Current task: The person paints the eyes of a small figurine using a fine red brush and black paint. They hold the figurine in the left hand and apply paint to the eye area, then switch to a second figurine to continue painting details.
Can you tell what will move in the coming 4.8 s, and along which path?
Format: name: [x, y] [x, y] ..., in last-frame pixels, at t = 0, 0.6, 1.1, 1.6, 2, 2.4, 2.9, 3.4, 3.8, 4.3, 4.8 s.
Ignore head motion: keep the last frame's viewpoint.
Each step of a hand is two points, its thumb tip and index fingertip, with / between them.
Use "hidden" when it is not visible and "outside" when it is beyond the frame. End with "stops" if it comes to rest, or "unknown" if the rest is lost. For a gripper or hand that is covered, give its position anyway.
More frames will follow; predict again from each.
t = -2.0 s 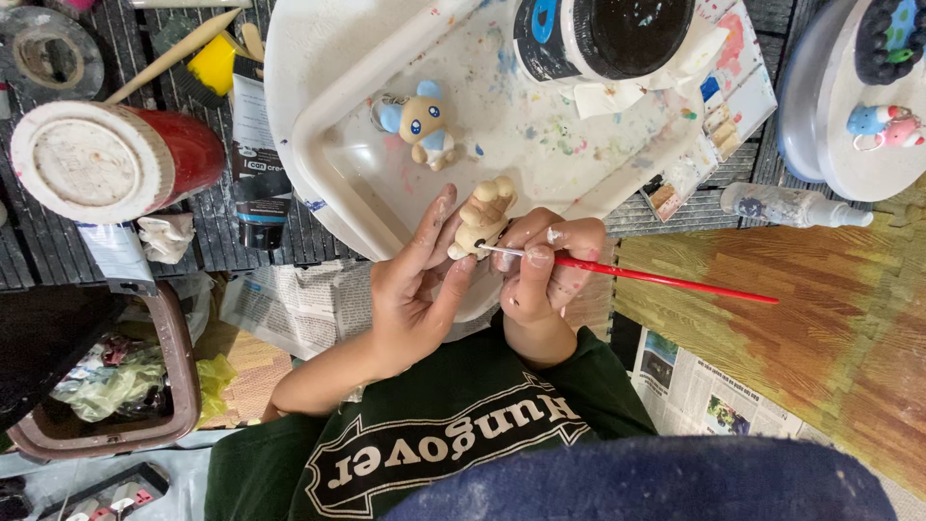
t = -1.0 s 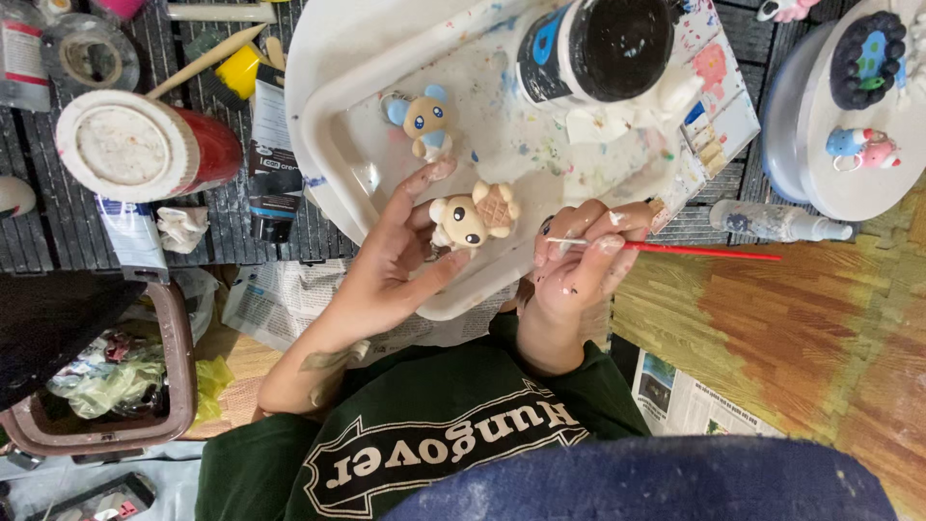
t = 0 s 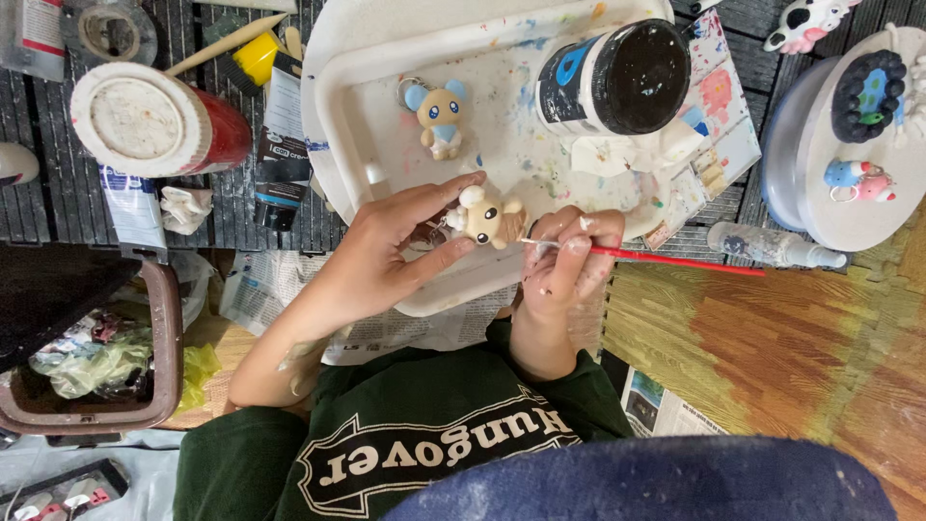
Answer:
fine red paintbrush: [641, 256] [636, 294] [638, 290] [642, 289] stops
left hand: [471, 250]/[477, 177] [482, 262]/[481, 188] [487, 267]/[483, 192] stops
right hand: [577, 240]/[579, 227] [549, 261]/[558, 251] stops

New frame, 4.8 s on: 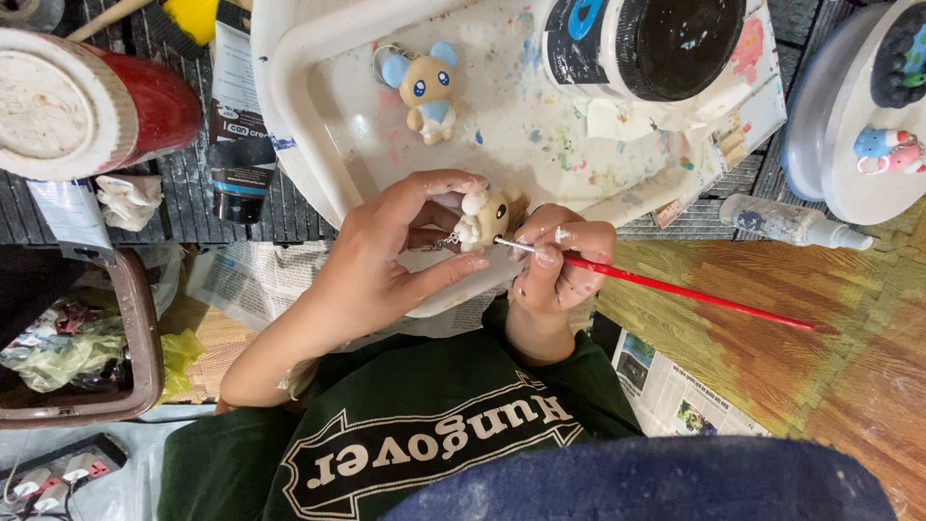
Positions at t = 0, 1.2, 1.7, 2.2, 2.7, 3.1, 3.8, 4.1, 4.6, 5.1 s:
beige figurine with white ears: [491, 217] [476, 204] [471, 194] stops
fine red paintbrush: [655, 284] [624, 274] [594, 298] [591, 298] [590, 298] [590, 299] [609, 293] [595, 301] stops
left hand: [485, 268]/[476, 179] [470, 254]/[455, 169] [454, 238]/[427, 172] [457, 241]/[425, 175] [457, 239]/[427, 176] [456, 240]/[427, 183] [457, 240]/[430, 177] stops
right hand: [544, 248]/[557, 235] [540, 244]/[557, 226] [508, 245]/[553, 233] [510, 238]/[543, 238] [509, 243]/[545, 238] [510, 243]/[548, 237] [558, 237]/[596, 232] [514, 246]/[556, 231] [512, 241]/[544, 238] [512, 242]/[540, 237]

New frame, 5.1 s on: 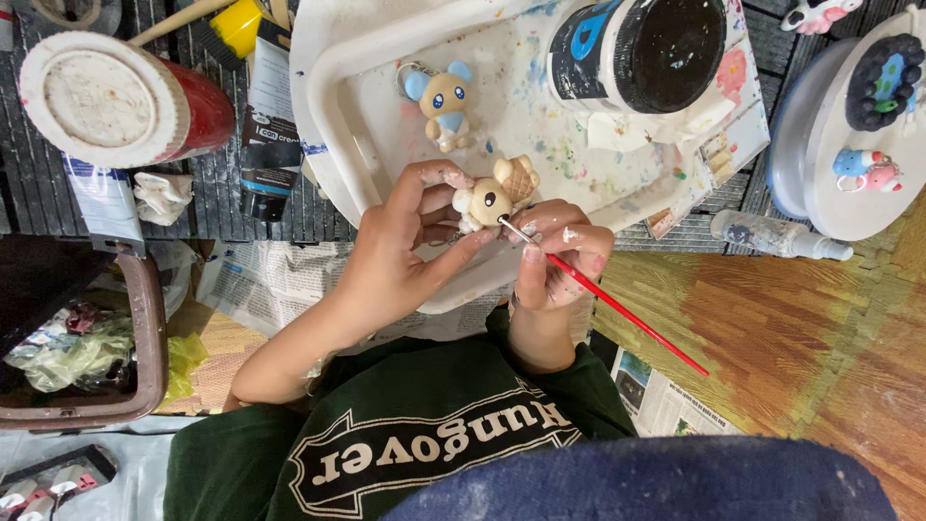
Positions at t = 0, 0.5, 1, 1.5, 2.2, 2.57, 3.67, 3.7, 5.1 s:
beige figurine with white ears: [496, 194] [497, 194] [496, 194] [492, 198] [503, 214] [506, 181] [479, 195] [480, 193] [499, 207]
fine red paintbrush: [605, 297] [603, 298] [604, 298] [658, 258] [584, 258] [577, 259] [622, 270] [628, 268] [610, 282]
left hand: [483, 237]/[459, 174] [485, 237]/[461, 175] [483, 238]/[461, 174] [481, 236]/[457, 178] [479, 240]/[516, 190] [470, 233]/[474, 180] stops
right hand: [531, 242]/[557, 238] [528, 241]/[555, 239] [530, 243]/[553, 240] [615, 224]/[623, 222] [534, 196]/[547, 188] [541, 192]/[553, 190] [598, 214]/[580, 185] [601, 216]/[579, 184] [558, 251]/[555, 236]

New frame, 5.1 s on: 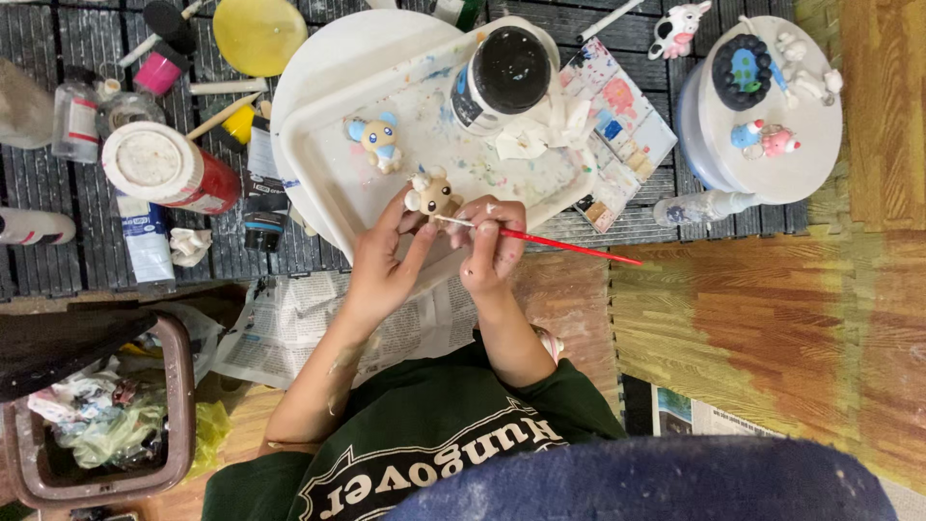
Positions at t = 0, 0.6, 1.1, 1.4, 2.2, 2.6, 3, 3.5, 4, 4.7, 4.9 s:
beige figurine with white ears: [435, 198] [439, 199] [442, 216] [434, 211] [436, 204] [436, 205] [441, 209] [451, 214] stops
fine red paintbrush: [538, 240] [554, 230] [669, 239] [678, 253] [669, 212] [671, 212] [643, 243] [580, 254] [567, 252] stops
left hand: [430, 228]/[415, 180] [431, 222]/[420, 182] [429, 228]/[430, 193] [423, 234]/[425, 190] [432, 231]/[431, 185] [433, 234]/[430, 185] [439, 240]/[425, 186] [454, 250]/[433, 195] stops
right hand: [488, 222]/[485, 213] [513, 218]/[509, 201] [628, 198]/[634, 198] [662, 220]/[660, 222] [633, 197]/[640, 201] [636, 195]/[643, 199] [601, 203]/[596, 208] [523, 240]/[523, 228] [504, 234]/[506, 223] stops

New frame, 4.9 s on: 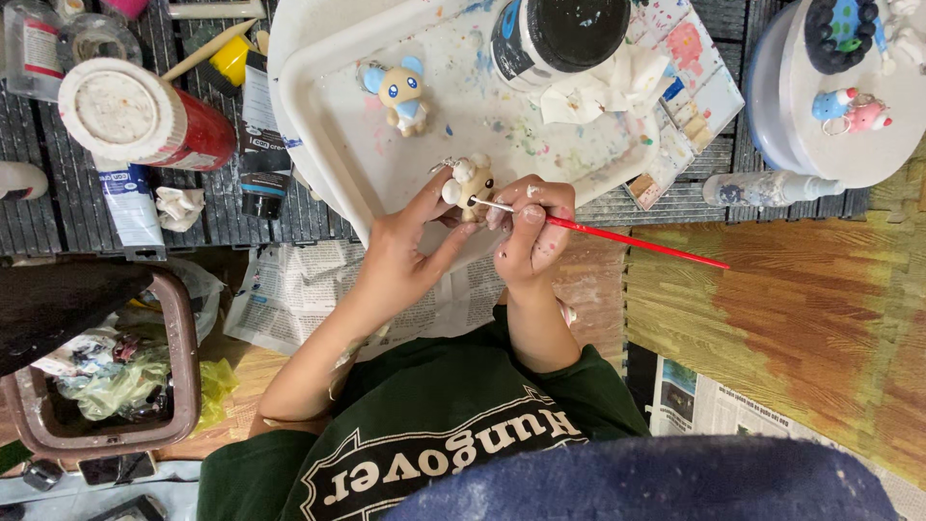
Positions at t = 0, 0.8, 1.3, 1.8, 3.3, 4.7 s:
fine red paintbrush: [600, 234] [601, 235] [601, 235] [600, 232] [600, 231] [619, 232]
right hand: [533, 208]/[528, 196] [532, 210]/[527, 194] [534, 211]/[528, 197] [539, 211]/[532, 196] [537, 209]/[527, 197] [570, 212]/[556, 196]

